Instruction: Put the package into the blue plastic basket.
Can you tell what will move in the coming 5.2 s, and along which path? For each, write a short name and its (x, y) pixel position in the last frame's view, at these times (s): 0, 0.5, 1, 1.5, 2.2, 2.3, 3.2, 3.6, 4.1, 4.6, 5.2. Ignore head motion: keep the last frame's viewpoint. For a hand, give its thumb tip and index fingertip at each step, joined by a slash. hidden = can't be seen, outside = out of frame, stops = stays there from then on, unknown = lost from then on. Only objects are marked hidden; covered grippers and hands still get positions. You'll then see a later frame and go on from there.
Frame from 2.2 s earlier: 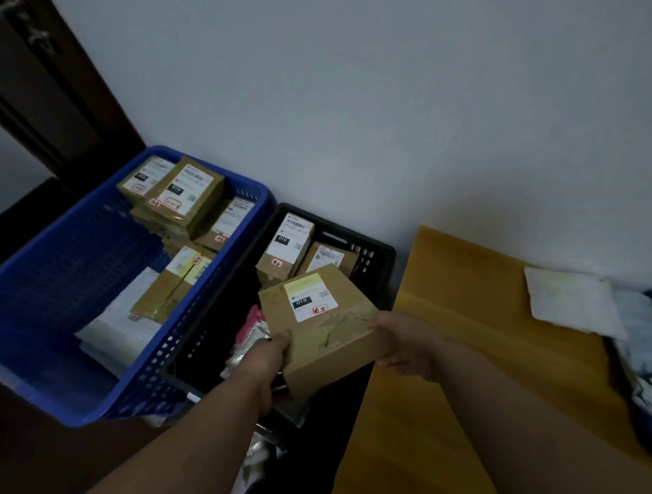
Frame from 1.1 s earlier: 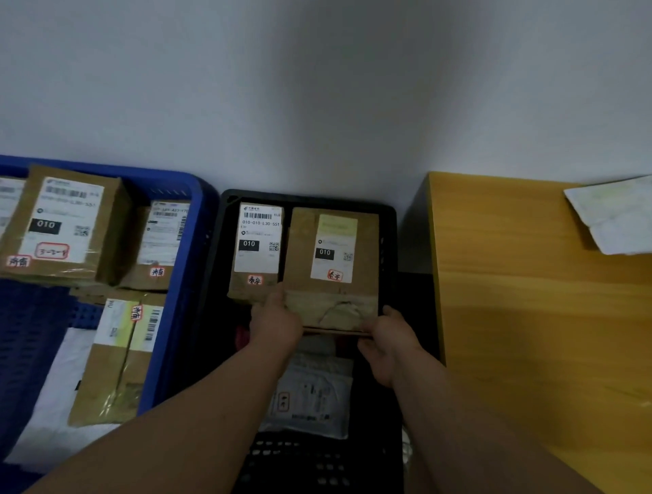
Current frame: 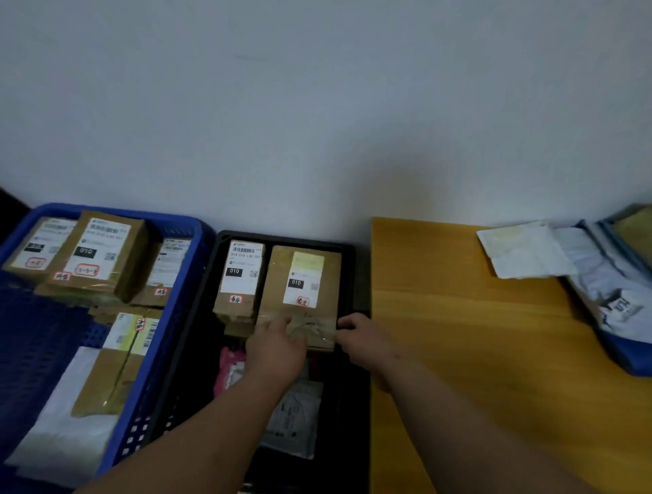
left hand: (299, 333)/(287, 315) (476, 389)/(440, 350) (642, 421)/(593, 377) outside outside outside outside outside outside outside outside
right hand: (332, 333)/(336, 324) (540, 396)/(525, 367) outside outside outside outside outside outside outside outside outside

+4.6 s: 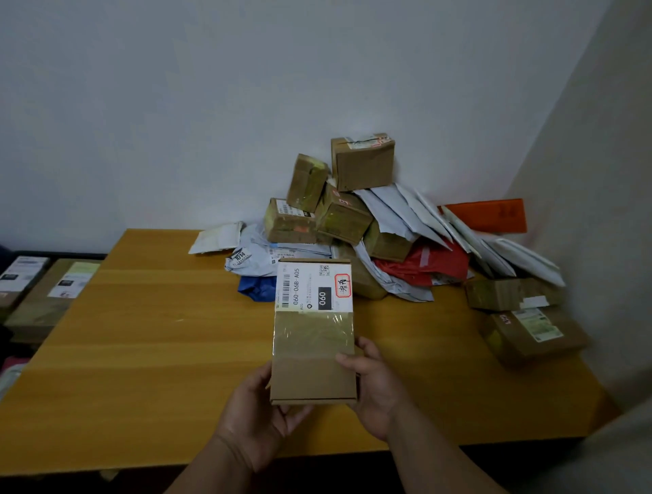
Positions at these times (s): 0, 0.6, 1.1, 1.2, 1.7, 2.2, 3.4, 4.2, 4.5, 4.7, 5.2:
flat cardboard box with 060 label: (314, 331) (302, 334) (180, 340) (144, 348) (3, 347) outside outside outside outside outside outside
left hand: (283, 362)/(304, 360) (259, 350)/(258, 349) (95, 359)/(89, 367) (44, 375)/(43, 370) outside outside outside outside outside outside outside
right hand: (331, 360)/(338, 337) (324, 350)/(332, 340) (208, 336)/(216, 334) (165, 350)/(179, 346) (28, 331)/(50, 327) outside outside outside outside outside outside

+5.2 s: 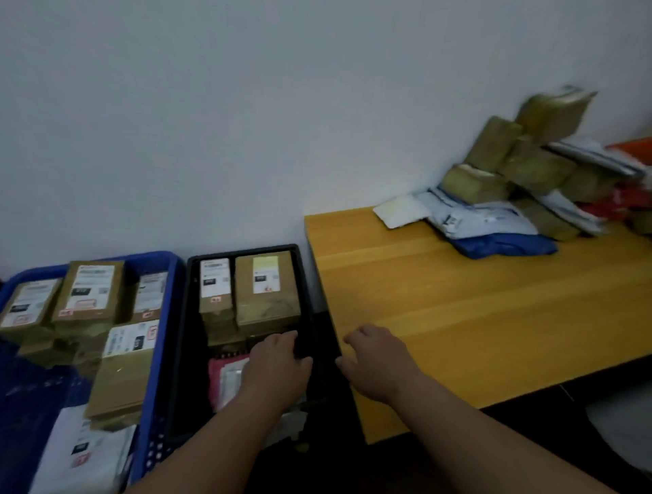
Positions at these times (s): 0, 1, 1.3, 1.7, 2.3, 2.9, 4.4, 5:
cardboard box marked 3-2-9: (555, 114) (555, 114) (555, 114) (556, 113) (565, 104) (570, 106) (561, 191) (438, 227)
left hand: (311, 352)/(294, 328) (482, 224)/(466, 204) (522, 168)/(503, 144) (568, 126)/(552, 97) (579, 104)/(567, 82) (573, 107)/(557, 81) (599, 183)/(574, 191) (472, 228)/(405, 220)
right hand: (335, 354)/(344, 336) (528, 236)/(527, 227) (548, 169)/(551, 160) (576, 128)/(592, 97) (595, 99)/(599, 88) (620, 105)/(634, 83) (604, 181)/(605, 167) (493, 260)/(479, 184)

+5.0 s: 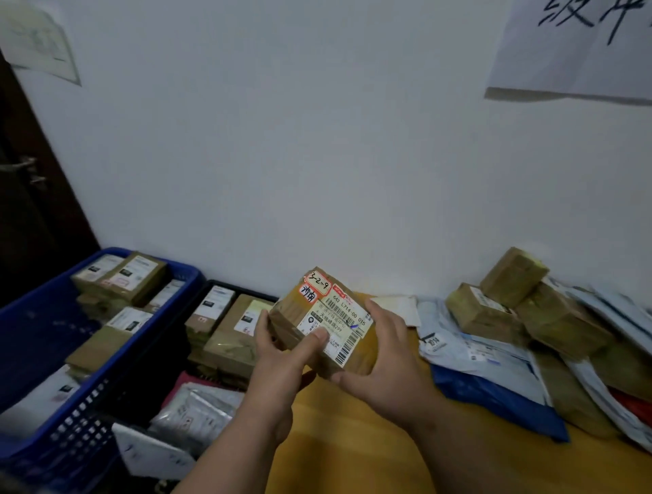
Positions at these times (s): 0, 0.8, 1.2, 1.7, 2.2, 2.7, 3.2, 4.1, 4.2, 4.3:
cardboard box marked 3-2-9: (324, 324) (179, 341) (33, 353) (8, 325) (101, 275) (147, 258) (155, 268) (149, 275) stops
left hand: (322, 332)/(277, 301) (153, 343)/(141, 335) (8, 360)/outside outside/(3, 321) (95, 290)/(99, 270) (131, 265)/(137, 260) (141, 279)/(148, 277) (110, 303)/(119, 290) (103, 308)/(114, 292) (98, 312)/(111, 295)
right hand: (330, 375)/(364, 296) (184, 365)/(211, 300) (23, 388)/(75, 328) outside/(49, 310) (90, 297)/(129, 272) (137, 274)/(166, 262) (140, 289)/(160, 278) (127, 294)/(145, 287) (118, 301)/(139, 296) (111, 310)/(134, 304)

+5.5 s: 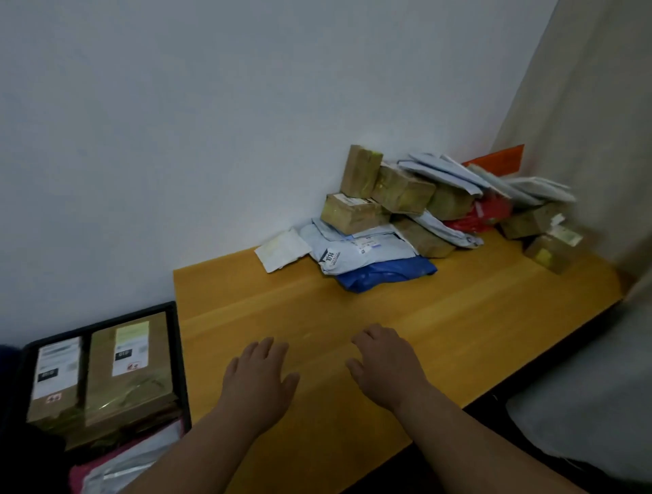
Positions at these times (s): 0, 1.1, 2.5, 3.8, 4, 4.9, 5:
small box with yellow-taped label: (361, 171) (391, 135) (351, 184) (264, 266) (151, 345) outside outside
left hand: (297, 367)/(285, 335) (370, 174)/(353, 144) (325, 236)/(326, 195) (268, 297)/(227, 264) (166, 376)/(112, 335) outside outside
right hand: (346, 354)/(350, 336) (380, 168)/(375, 147) (362, 203)/(351, 202) (286, 279)/(277, 264) (197, 346)/(191, 330) outside outside

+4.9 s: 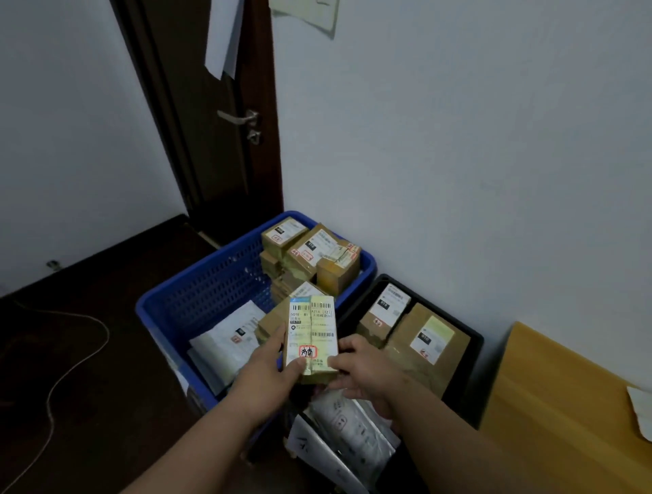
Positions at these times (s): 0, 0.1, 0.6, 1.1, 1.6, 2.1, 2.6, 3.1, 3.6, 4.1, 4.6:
small box with yellow-taped label: (311, 337) (290, 334) (209, 293) (242, 266) (263, 245) (282, 224) (283, 227) (282, 228) (282, 228) (282, 228) hidden
left hand: (303, 356)/(294, 314) (283, 351)/(271, 308) (191, 300)/(187, 269) (227, 269)/(224, 255) (250, 247)/(255, 238) (264, 227)/(276, 216) (267, 236)/(274, 221) (264, 244)/(273, 228) (267, 281)/(280, 264) (300, 343)/(324, 319) outside/(506, 468)
right hand: (327, 358)/(331, 345) (304, 351)/(309, 340) (209, 308)/(217, 302) (243, 276)/(253, 275) (256, 250)/(268, 252) (266, 226)/(284, 225) (264, 236)/(278, 233) (272, 238)/(276, 236) (280, 284)/(296, 280) (313, 358)/(336, 353) outside

